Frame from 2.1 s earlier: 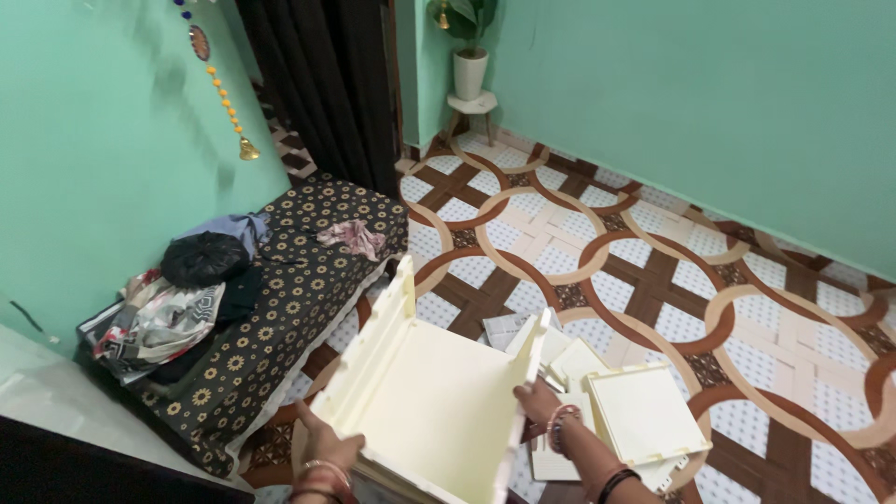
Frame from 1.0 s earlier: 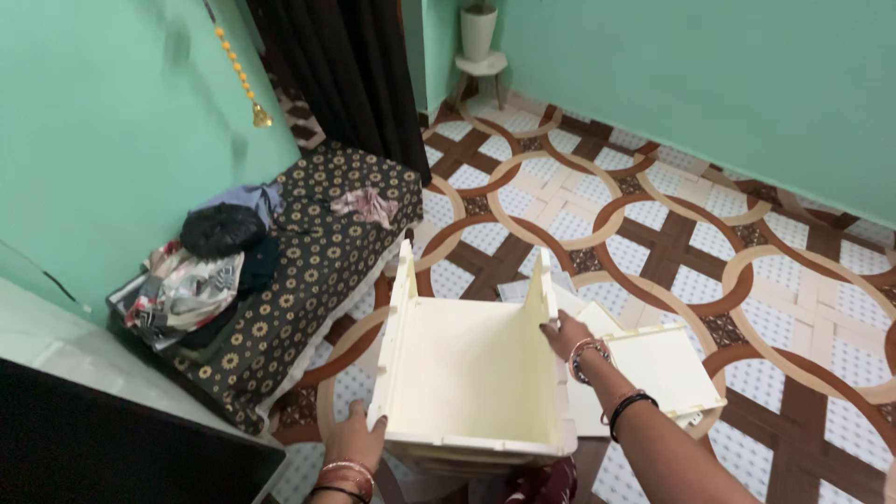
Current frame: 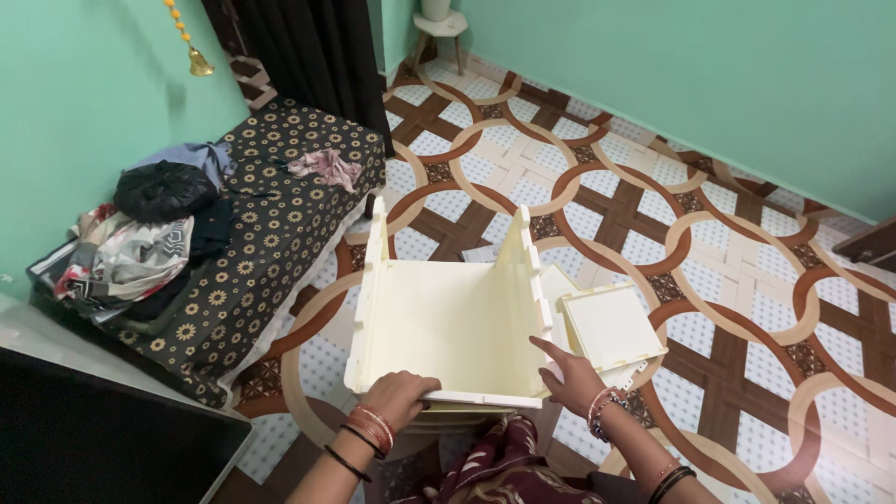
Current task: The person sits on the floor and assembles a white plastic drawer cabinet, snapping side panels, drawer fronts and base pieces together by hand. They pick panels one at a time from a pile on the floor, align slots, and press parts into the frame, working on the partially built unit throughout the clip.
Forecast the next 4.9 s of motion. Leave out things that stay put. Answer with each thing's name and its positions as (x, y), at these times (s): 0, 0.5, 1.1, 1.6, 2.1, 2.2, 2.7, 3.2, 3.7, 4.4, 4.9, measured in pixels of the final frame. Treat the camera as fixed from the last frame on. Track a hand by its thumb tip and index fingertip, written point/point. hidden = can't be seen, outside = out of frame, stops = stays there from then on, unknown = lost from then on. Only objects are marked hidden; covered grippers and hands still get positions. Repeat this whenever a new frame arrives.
small white plastic panel: (469, 399) (451, 395) (454, 389) (561, 281) (612, 376) (611, 395) (592, 404) (574, 333) (589, 335) stops
white tabbed side panel: (370, 294) (377, 290) (377, 290) (377, 290) (377, 290) (377, 290) (377, 290) (377, 290) (377, 290) (377, 290) (366, 270)
white tabbed side panel: (521, 297) (522, 303) (522, 303) (522, 303) (522, 303) (522, 303) (522, 303) (522, 303) (522, 303) (522, 303) (513, 280)
left hand: (418, 404)/(432, 391) (428, 381)/(421, 360) (364, 361)/(353, 326) (398, 311)/(365, 267) (505, 287)/(481, 240) (531, 295)/(508, 245) (560, 309)/(538, 261) (539, 309)/(516, 258) (545, 311)/(522, 257) (448, 300)/(416, 246) (369, 328)/(349, 273)
right hand: (542, 375)/(533, 341) (484, 409)/(480, 392) (513, 406)/(511, 392) (653, 328)/(648, 307) (648, 368)/(645, 361) (642, 382)/(640, 375) (642, 364)/(640, 358) (632, 327)/(623, 316) (627, 332)/(617, 321) (560, 302)/(547, 297) (524, 342)/(547, 319)

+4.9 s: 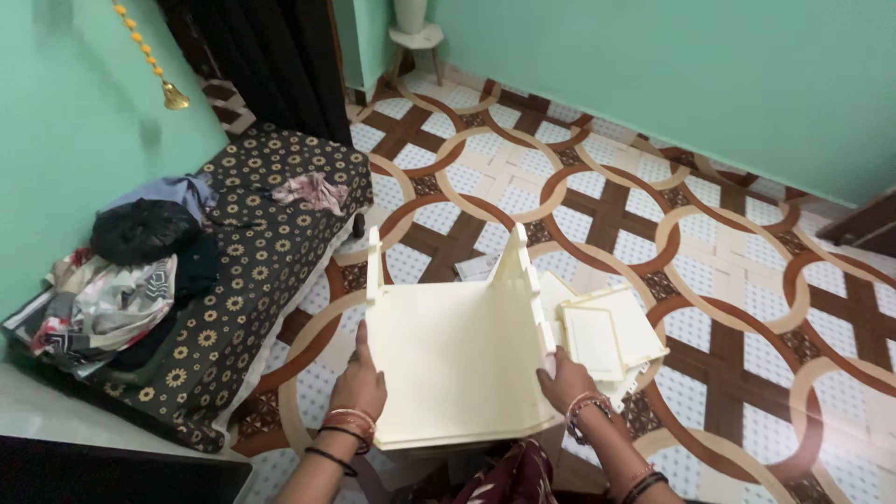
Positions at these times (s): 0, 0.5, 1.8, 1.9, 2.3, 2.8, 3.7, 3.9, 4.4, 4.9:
white plastic cabinet frame: (451, 361) (458, 371) (446, 372) (446, 372) (435, 379) stops
white tabbed side panel: (374, 315) (378, 312) (366, 342) (365, 344) (379, 341) (384, 286) (557, 242) (582, 256) (606, 316) (616, 319)
white tabbed side panel: (522, 311) (521, 319) (526, 323) (525, 322) (544, 327) stops
left hand: (380, 375)/(356, 320) (384, 379)/(367, 325) (353, 400)/(333, 343) (352, 402)/(332, 345) (362, 366)/(322, 316) (347, 320)/(310, 279) (527, 259)/(496, 221) (554, 253)/(521, 221) (560, 265)/(539, 223) (567, 263)/(548, 223)
right hand: (539, 375)/(560, 349) (546, 380)/(558, 361) (552, 382)/(554, 362) (552, 382)/(553, 365) (551, 387)/(552, 372) (526, 374)/(568, 341) (651, 324)/(624, 320) (677, 321)/(654, 317) (628, 325)/(621, 329) (611, 329)/(608, 333)

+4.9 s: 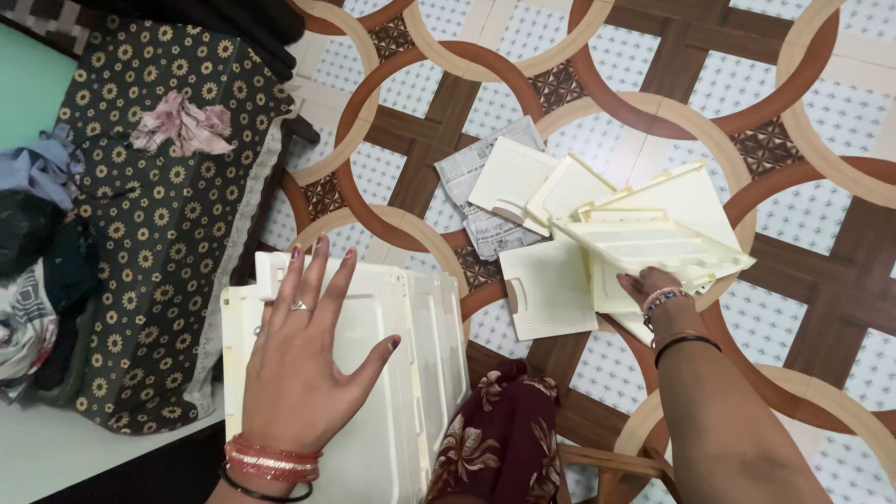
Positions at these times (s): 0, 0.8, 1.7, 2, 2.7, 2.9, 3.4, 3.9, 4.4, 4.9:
white tabbed side panel: (651, 249) (635, 289) stops
left hand: (396, 339)/(350, 245) (325, 443)/(242, 340) outside outside/(209, 502) outside/(134, 425) outside/(101, 456) outside outside outside outside
right hand: (636, 271)/(634, 272) (596, 387)/(580, 353) outside outside outside outside/(252, 491) outside outside outside outside

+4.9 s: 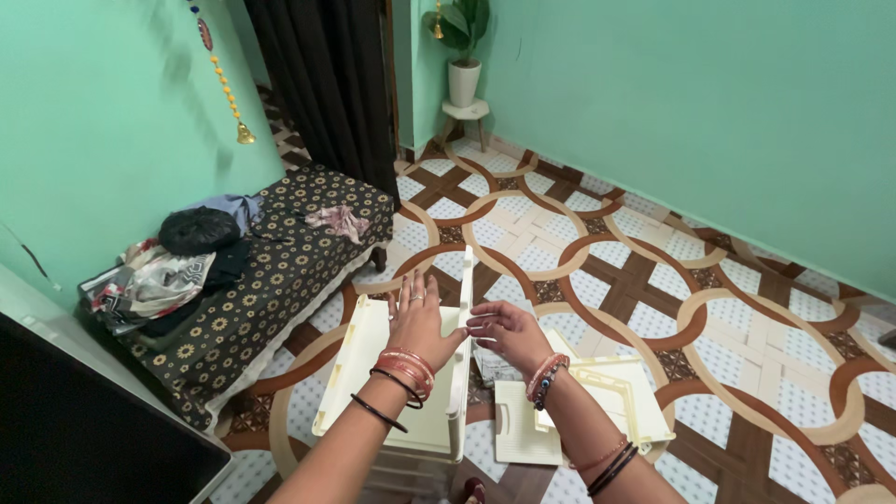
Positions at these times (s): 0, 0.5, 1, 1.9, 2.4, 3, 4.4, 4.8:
white plastic cabinet frame: (392, 385) (392, 385) (392, 385) (392, 385) (404, 406) (412, 420) (374, 401) (367, 395)
white tabbed side panel: (462, 350) (462, 350) (462, 350) (470, 342) (486, 374) (479, 367) (444, 362) (432, 366)
left hand: (465, 333)/(427, 276) (465, 322)/(430, 268) (474, 314)/(435, 267) (473, 372)/(461, 350) (501, 431)/(478, 416) (491, 443)/(474, 446) (457, 448)/(428, 429) (444, 448)/(421, 436)
right hand: (488, 329)/(476, 313) (491, 313)/(479, 300) (482, 311)/(466, 294) (475, 363)/(470, 334) (508, 407)/(499, 391) (494, 453)/(482, 442) (480, 344)/(484, 326) (473, 333)/(464, 311)

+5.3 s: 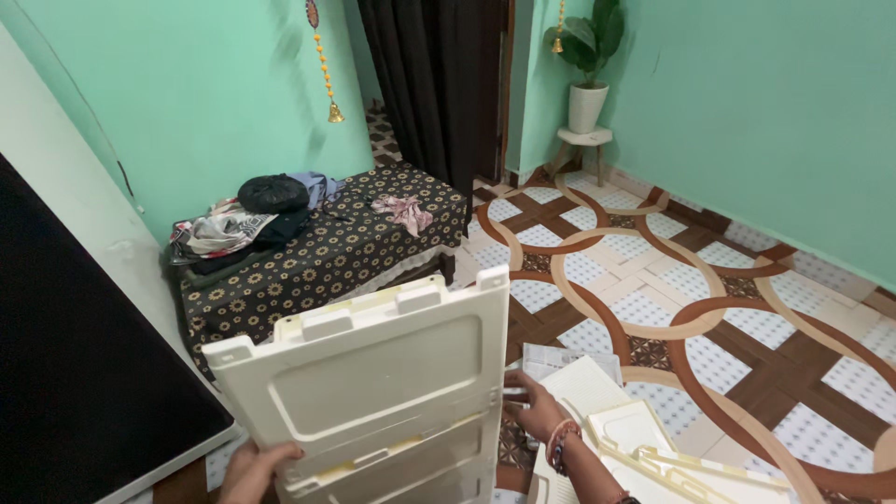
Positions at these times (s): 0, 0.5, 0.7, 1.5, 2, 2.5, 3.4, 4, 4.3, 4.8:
white plastic cabinet frame: (392, 459) (390, 481) (387, 478) (387, 492) (385, 495) (363, 428) (365, 416) (381, 411) (389, 405) (370, 401)
white tabbed side panel: (375, 375) (374, 368) (386, 374) (387, 375) (407, 374) (473, 338) (465, 330) (473, 285) (470, 277) (457, 274)
left hand: (294, 449)/(289, 433) (286, 447)/(286, 430) (294, 448)/(293, 431) (308, 464)/(300, 444) (330, 476)/(323, 474) (459, 461)/(449, 466) (270, 428)/(246, 434) (341, 477)/(327, 485) (377, 482)/(363, 499) (468, 448)/(443, 390)
right hand: (504, 409)/(500, 381) (501, 409)/(500, 370) (501, 413)/(499, 363) (503, 415)/(522, 373) (440, 451)/(467, 412) (479, 383)/(474, 377) (419, 453)/(455, 443) (492, 382)/(502, 376) (497, 362)/(505, 353) (490, 356)/(501, 358)

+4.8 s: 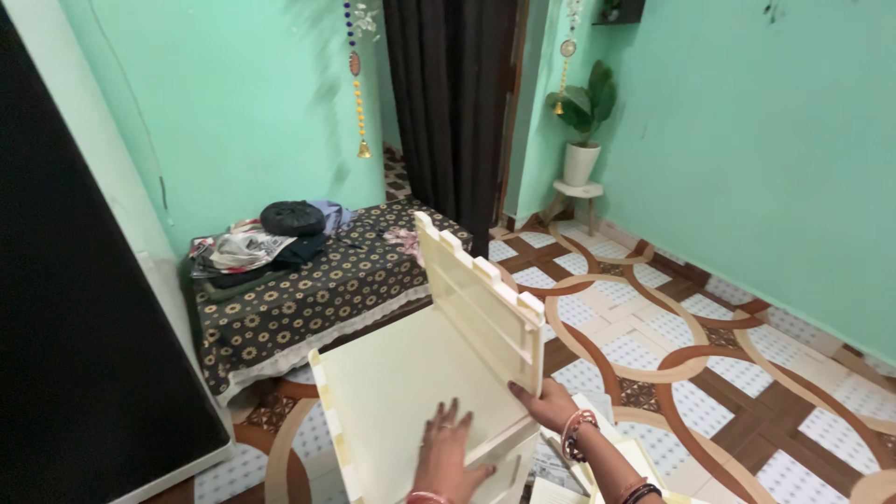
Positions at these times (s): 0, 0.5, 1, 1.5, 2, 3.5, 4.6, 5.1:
white tabbed side panel: (483, 308) (487, 312) (484, 318) (501, 320) (496, 321) (505, 314) (498, 376) (497, 377)
left hand: (489, 471)/(466, 414) (502, 462)/(504, 425) (503, 461)/(507, 425) (506, 464)/(509, 426) (510, 449)/(503, 434) (507, 481)/(501, 429) (523, 489)/(515, 499) (521, 498)/outside
right hand: (511, 386)/(518, 390) (524, 383)/(526, 379) (530, 383)/(531, 375) (542, 383)/(544, 377) (522, 355)/(527, 328) (509, 307)/(522, 290) outside/(536, 500) outside/(513, 500)

